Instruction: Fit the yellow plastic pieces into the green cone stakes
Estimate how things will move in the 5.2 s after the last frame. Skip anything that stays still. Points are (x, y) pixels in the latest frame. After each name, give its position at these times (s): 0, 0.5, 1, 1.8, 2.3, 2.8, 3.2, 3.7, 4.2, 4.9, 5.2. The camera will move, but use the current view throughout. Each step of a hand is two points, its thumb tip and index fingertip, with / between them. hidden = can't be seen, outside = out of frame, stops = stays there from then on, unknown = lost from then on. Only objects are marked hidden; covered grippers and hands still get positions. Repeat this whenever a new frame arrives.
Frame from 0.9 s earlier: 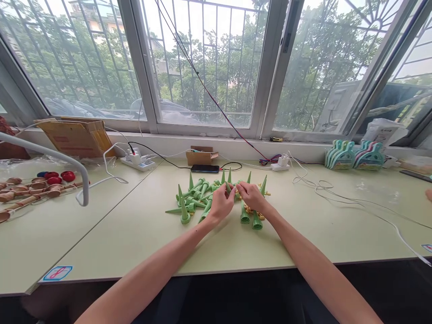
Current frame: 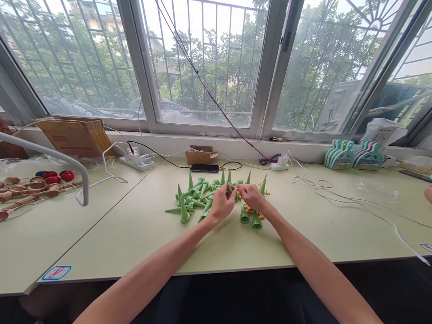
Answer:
green cone stake: (229, 189) (227, 187) (227, 188) (232, 190) (231, 191) (230, 190) (232, 191) (236, 195) (232, 191) stops
left hand: (237, 190)/(237, 194) (236, 188)/(234, 192) (236, 189)/(234, 192) (241, 196)/(238, 195) (243, 193)/(237, 193) (242, 193)/(237, 192) (244, 198)/(239, 195) (239, 198)/(244, 196) (243, 196)/(239, 196) (245, 197)/(240, 194) (241, 196)/(239, 197)

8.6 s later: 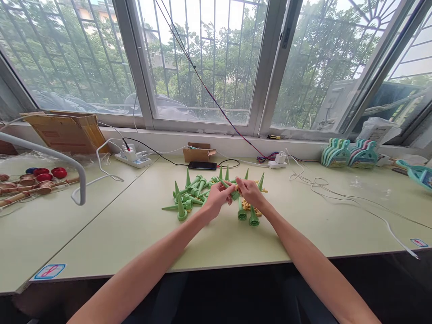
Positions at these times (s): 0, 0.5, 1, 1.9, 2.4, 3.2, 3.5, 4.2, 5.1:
left hand: (238, 185)/(233, 189) (241, 189)/(234, 189) (236, 191)/(235, 194) (240, 191)/(236, 187) (238, 189)/(234, 184) (235, 188)/(231, 182) (235, 188)/(230, 181) (234, 188)/(230, 179) (233, 196)/(230, 199)

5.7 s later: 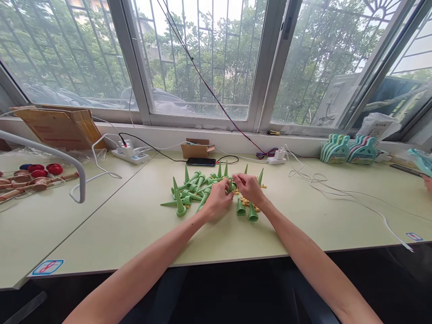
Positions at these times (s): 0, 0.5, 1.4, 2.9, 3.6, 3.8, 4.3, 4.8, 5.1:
left hand: (231, 192)/(231, 191) (232, 193)/(234, 183) (235, 191)/(235, 183) (235, 192)/(237, 187) stops
right hand: (234, 176)/(237, 187) (232, 181)/(240, 188) (253, 167)/(250, 169) (250, 168)/(248, 176) (252, 169)/(252, 163) (252, 170)/(253, 162) (247, 172)/(245, 161) (245, 174)/(244, 163) (245, 175)/(242, 167)

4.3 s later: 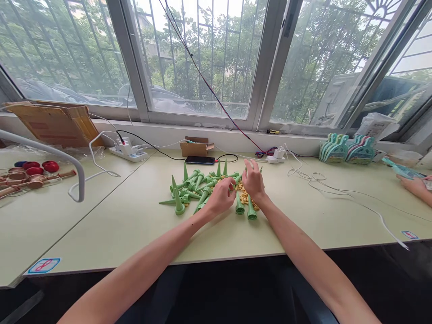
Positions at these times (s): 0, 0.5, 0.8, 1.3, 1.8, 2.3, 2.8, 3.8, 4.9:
green cone stake: (245, 172) hidden hidden hidden (237, 175) (234, 179) (231, 186) stops
left hand: (235, 191)/(237, 187) (235, 191)/(237, 188) (235, 192)/(237, 189) (235, 192)/(237, 189) (234, 185)/(232, 176) (235, 187)/(235, 183) (231, 194)/(230, 195) (237, 187)/(233, 189) (236, 186)/(232, 188)
right hand: (246, 171)/(244, 160) (244, 173)/(243, 162) (244, 174)/(241, 166) (246, 174)/(242, 162) (243, 173)/(234, 165) (240, 176)/(231, 173) (239, 174)/(235, 171) (239, 188)/(235, 180) (236, 178)/(233, 178)

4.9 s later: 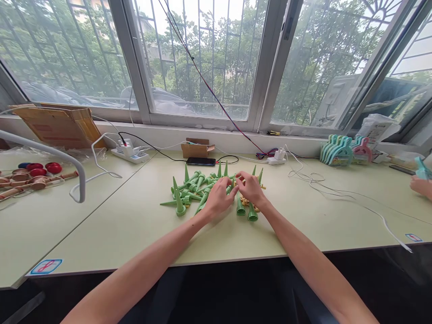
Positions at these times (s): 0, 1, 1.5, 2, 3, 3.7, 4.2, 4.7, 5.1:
green cone stake: (232, 185) (231, 186) (231, 186) (231, 187) (225, 180) (220, 175) (220, 175) (220, 176) (223, 182)
left hand: (237, 187)/(233, 189) (238, 188)/(236, 187) (238, 188)/(235, 191) (237, 189)/(235, 188) (231, 186)/(230, 183) (228, 176)/(225, 179) (228, 176)/(225, 179) (228, 176)/(225, 180) (233, 181)/(229, 183)

